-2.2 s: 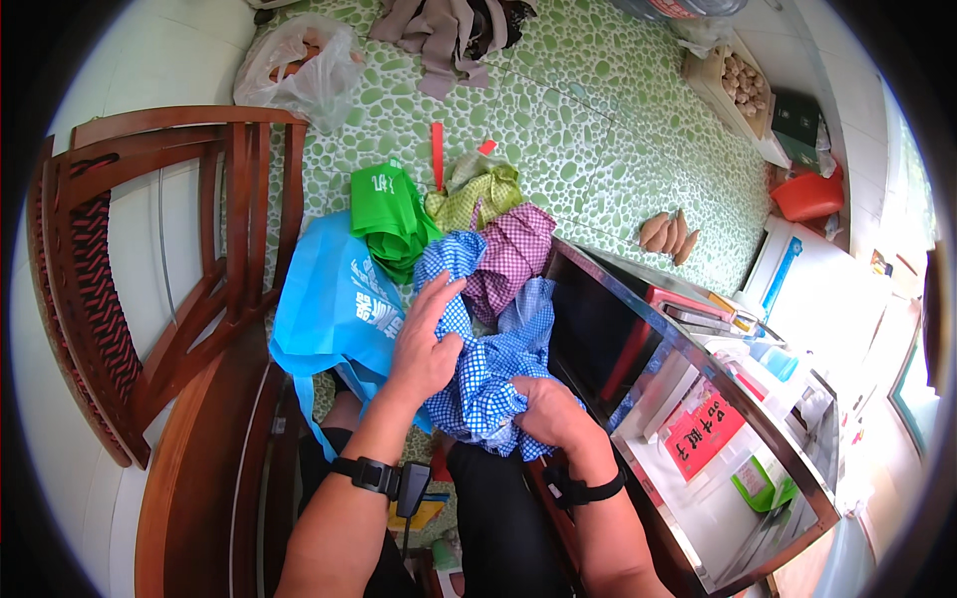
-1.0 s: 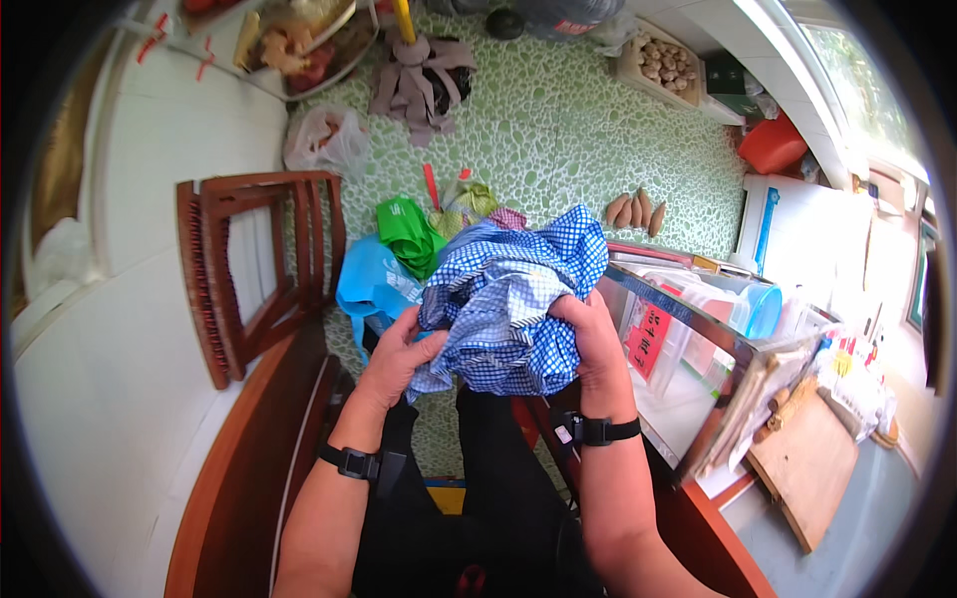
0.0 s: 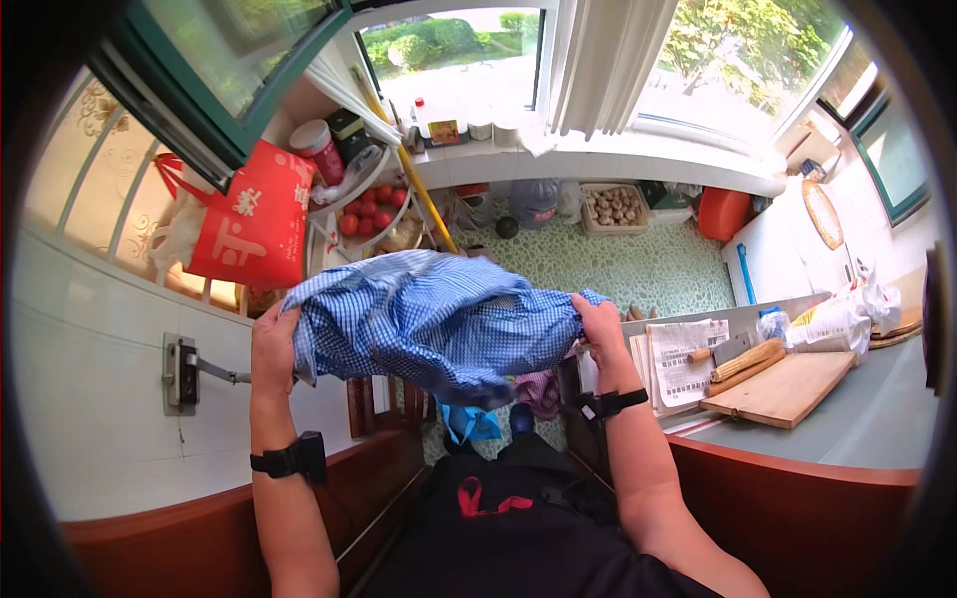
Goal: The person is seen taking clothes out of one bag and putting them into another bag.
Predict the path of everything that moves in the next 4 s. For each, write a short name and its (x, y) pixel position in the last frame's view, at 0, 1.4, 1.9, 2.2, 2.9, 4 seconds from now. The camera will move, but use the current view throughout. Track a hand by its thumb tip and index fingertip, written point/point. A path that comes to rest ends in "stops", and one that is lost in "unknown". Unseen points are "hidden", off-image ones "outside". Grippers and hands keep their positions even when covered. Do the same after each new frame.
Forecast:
blue checkered apron: (441, 321) (415, 344) (364, 397) (346, 387) (433, 272) (517, 363)
left hand: (296, 302)/(311, 295) (297, 198)/(344, 196) (198, 262)/(235, 250) (192, 257)/(224, 239) (243, 181)/(268, 170) (496, 344)/(500, 310)
right hand: (575, 291)/(573, 309) (511, 313)/(500, 248) (456, 367)/(425, 319) (441, 391)/(419, 365) (586, 174)/(587, 175) (493, 325)/(501, 307)

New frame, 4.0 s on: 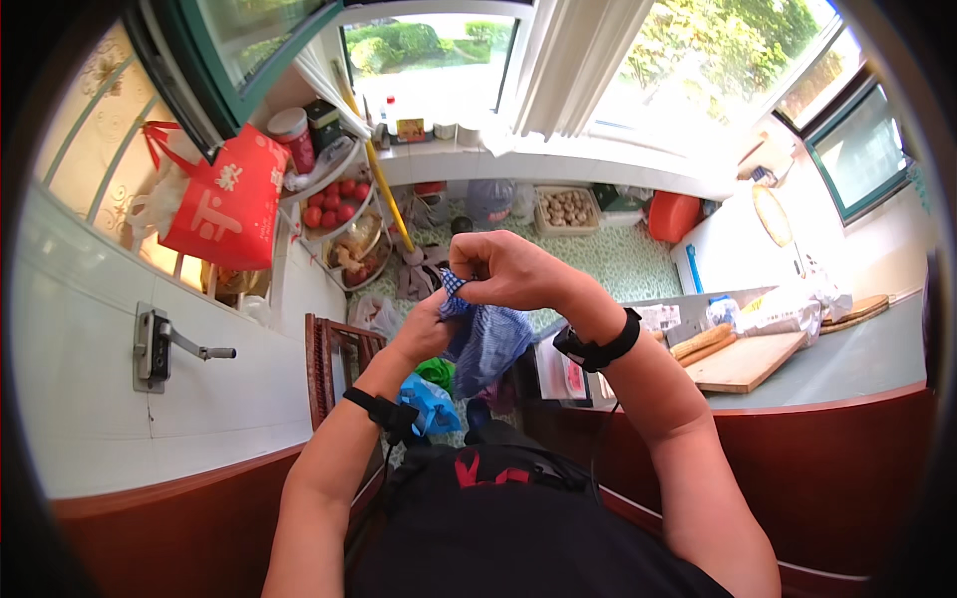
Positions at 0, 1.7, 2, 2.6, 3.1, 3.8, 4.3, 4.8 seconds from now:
blue checkered apron: (486, 336) (441, 295) (457, 303) (472, 367) (479, 407) (475, 428) (483, 449) (492, 466)
left hand: (463, 323)/(466, 292) (408, 265)/(431, 257) (391, 258)/(399, 254) (435, 385)/(431, 386) (480, 472)/(494, 459) (496, 498)/(512, 489) (468, 445)/(478, 431) (493, 490)/(491, 488)
right hand: (469, 293)/(476, 277) (499, 306)/(496, 296) (537, 306)/(526, 296) (512, 402)/(500, 401) (501, 473)/(480, 474) (472, 462)/(461, 444) (481, 494)/(465, 484) (513, 506)/(500, 497)

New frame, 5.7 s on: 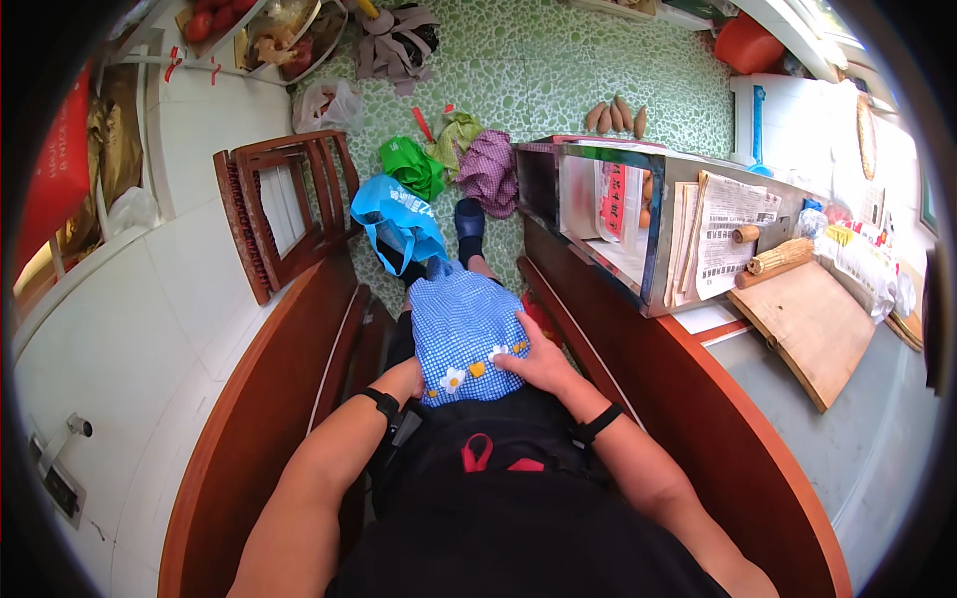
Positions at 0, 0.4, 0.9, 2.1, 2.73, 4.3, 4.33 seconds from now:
blue checkered apron: (467, 332) (482, 328) (491, 330) (505, 332) (506, 327) (478, 327) (477, 327)
left hand: (460, 348)/(476, 364) (490, 337)/(509, 355) (502, 355)/(514, 370) (517, 345)/(541, 348) (504, 359)/(514, 361) (451, 360)/(455, 363) (449, 359)/(454, 364)
right hand: (501, 357)/(523, 313) (529, 343)/(537, 311) (536, 365)/(536, 334) (548, 365)/(547, 337) (541, 361)/(529, 349) (519, 326)/(517, 317) (519, 328)/(519, 319)

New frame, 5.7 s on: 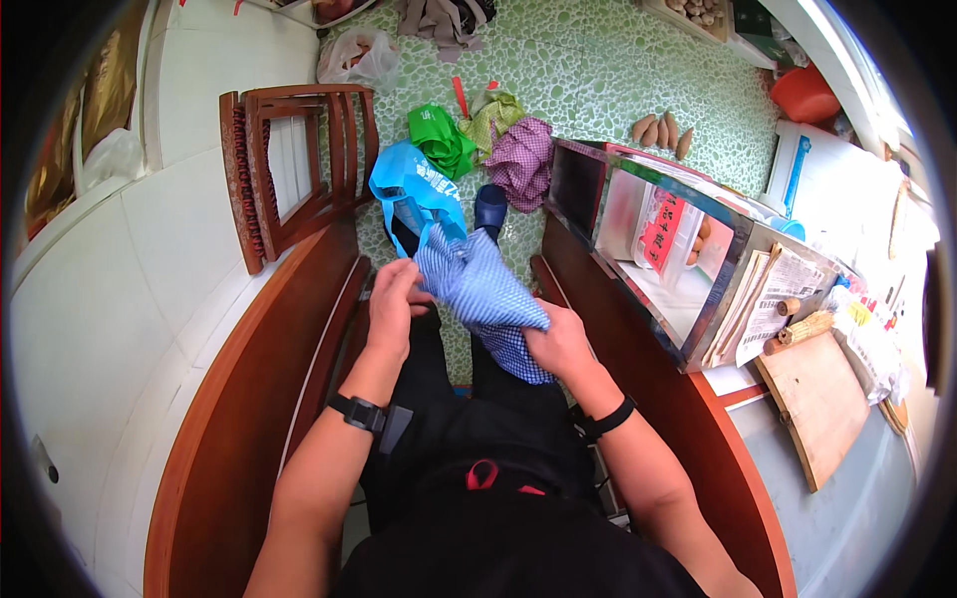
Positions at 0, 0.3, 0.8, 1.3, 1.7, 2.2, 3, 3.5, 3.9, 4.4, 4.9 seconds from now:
blue checkered apron: (486, 296) (514, 294) (498, 276) (498, 276) (495, 274) (488, 266) (440, 221) (432, 222) (422, 213) (410, 205) (427, 208)
light blue tote bag: (416, 190) (416, 190) (416, 190) (416, 190) (416, 190) (416, 190) (405, 173) (416, 180) (413, 182) (415, 190) (421, 187)
left hand: (411, 264)/(412, 260) (470, 249)/(476, 227) (453, 234)/(484, 235) (486, 238)/(509, 245) (481, 259)/(491, 269) (412, 247)/(421, 258) (383, 248)/(385, 237) (416, 257)/(418, 243) (385, 256)/(388, 243) (375, 253)/(384, 249) (359, 267)/(364, 262)
right hand: (524, 321)/(519, 305) (528, 332)/(520, 305) (525, 293)/(536, 272) (493, 284)/(497, 257) (499, 275)/(493, 256) (491, 272)/(491, 256) (439, 208)/(441, 213) (436, 208)/(438, 180) (428, 203)/(432, 180) (421, 221)/(423, 206) (520, 162)/(549, 127)

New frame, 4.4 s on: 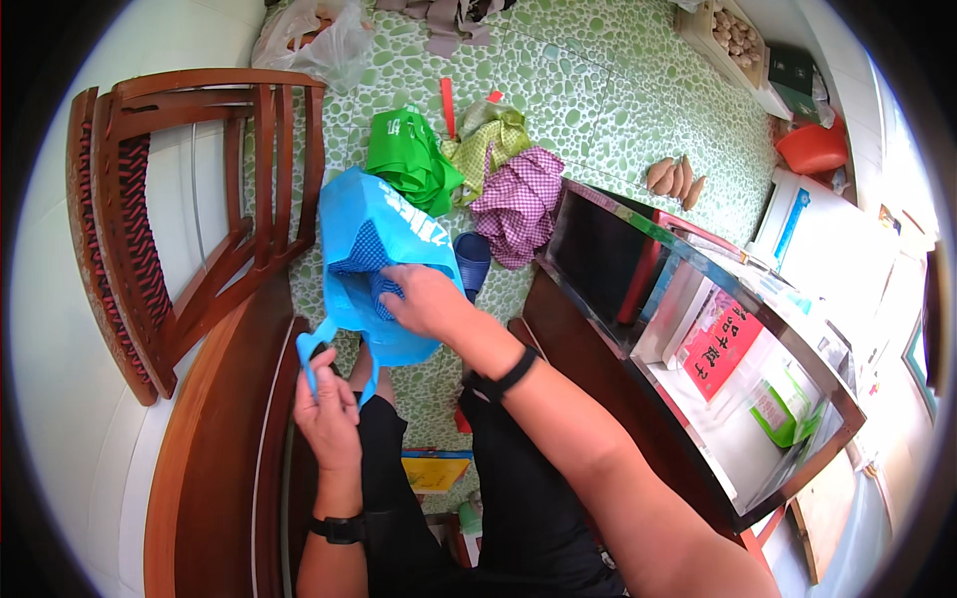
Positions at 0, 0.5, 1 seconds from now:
blue checkered apron: (371, 269) (399, 284) (399, 284)
purple checkered cloth: (519, 203) (516, 203) (557, 223)
left hand: (323, 367)/(336, 352) (300, 379)/(305, 367) (322, 412)/(303, 391)
right hand: (387, 298)/(389, 271) (515, 205)/(560, 163) (584, 267)/(606, 242)

